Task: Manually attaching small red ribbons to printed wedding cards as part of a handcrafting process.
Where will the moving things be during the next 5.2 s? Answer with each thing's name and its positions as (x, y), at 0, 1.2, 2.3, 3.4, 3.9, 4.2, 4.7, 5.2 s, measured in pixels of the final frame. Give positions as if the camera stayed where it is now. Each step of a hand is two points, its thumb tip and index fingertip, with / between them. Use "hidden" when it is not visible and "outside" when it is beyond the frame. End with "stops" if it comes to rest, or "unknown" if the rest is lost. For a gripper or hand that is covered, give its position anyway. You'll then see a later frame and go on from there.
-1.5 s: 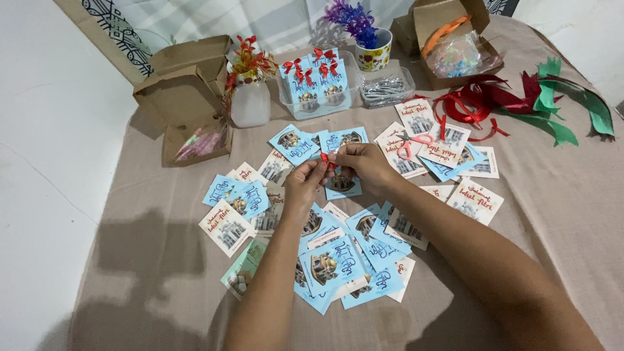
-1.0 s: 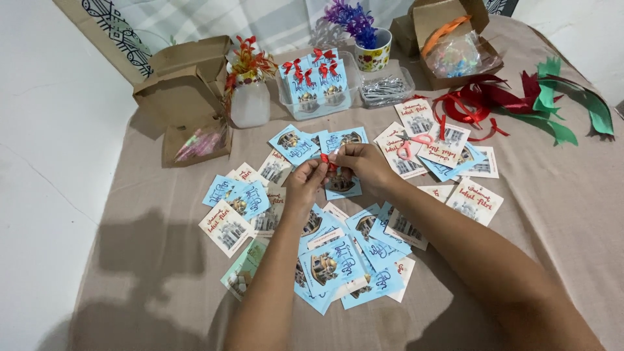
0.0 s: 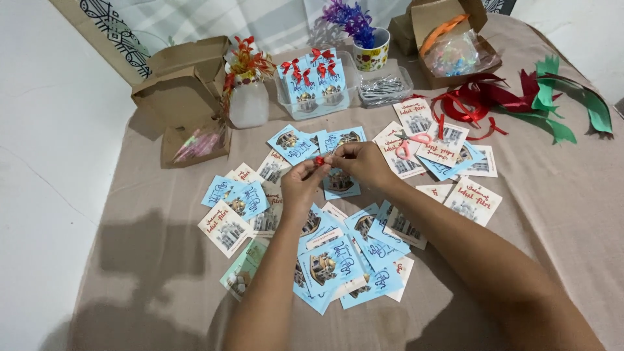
small red ribbon bow with silver twist tie: (320, 161) (327, 165) (320, 157) (314, 165) (311, 172) (312, 169) (314, 164) (315, 161)
left hand: (330, 163)/(326, 163) (329, 166)/(328, 163) (319, 160)/(324, 163) (310, 157)/(316, 159) (304, 155)/(314, 167) (300, 154)/(311, 163) (298, 153)/(310, 158) (310, 161)/(311, 150)
right hand: (328, 158)/(332, 166) (330, 156)/(330, 162) (326, 157)/(323, 149) (320, 164)/(318, 160) (318, 170)/(316, 165) (320, 167)/(318, 163) (322, 164)/(320, 160) (323, 161)/(321, 159)

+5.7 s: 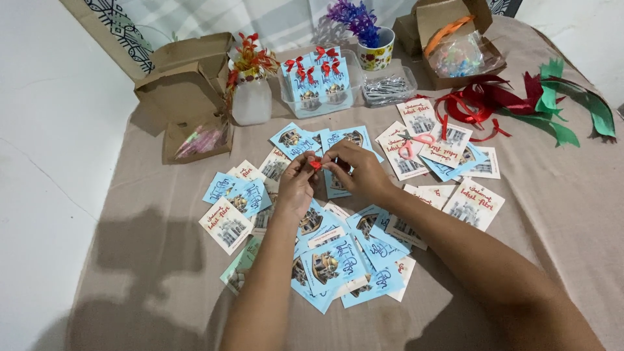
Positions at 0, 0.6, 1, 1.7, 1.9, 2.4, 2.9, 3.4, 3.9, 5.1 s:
small red ribbon bow with silver twist tie: (316, 164) (319, 158) (325, 160) (333, 167) (335, 170) (335, 171) (337, 171) (331, 167) (336, 171) (324, 157)
left hand: (312, 160)/(314, 153) (324, 159)/(320, 157) (319, 158)/(321, 158) (330, 163)/(329, 162) (330, 164)/(329, 163) (331, 165)/(331, 163) (332, 166)/(332, 163) (325, 164)/(326, 161) (331, 167)/(332, 165) (318, 157)/(321, 156)
right hand: (325, 163)/(322, 160) (328, 156)/(328, 155) (339, 147)/(329, 142) (337, 145)/(328, 143) (338, 147)/(330, 144) (335, 156)/(331, 152) (340, 156)/(332, 155) (336, 150)/(332, 161) (333, 166)/(328, 172) (329, 164)/(326, 154)

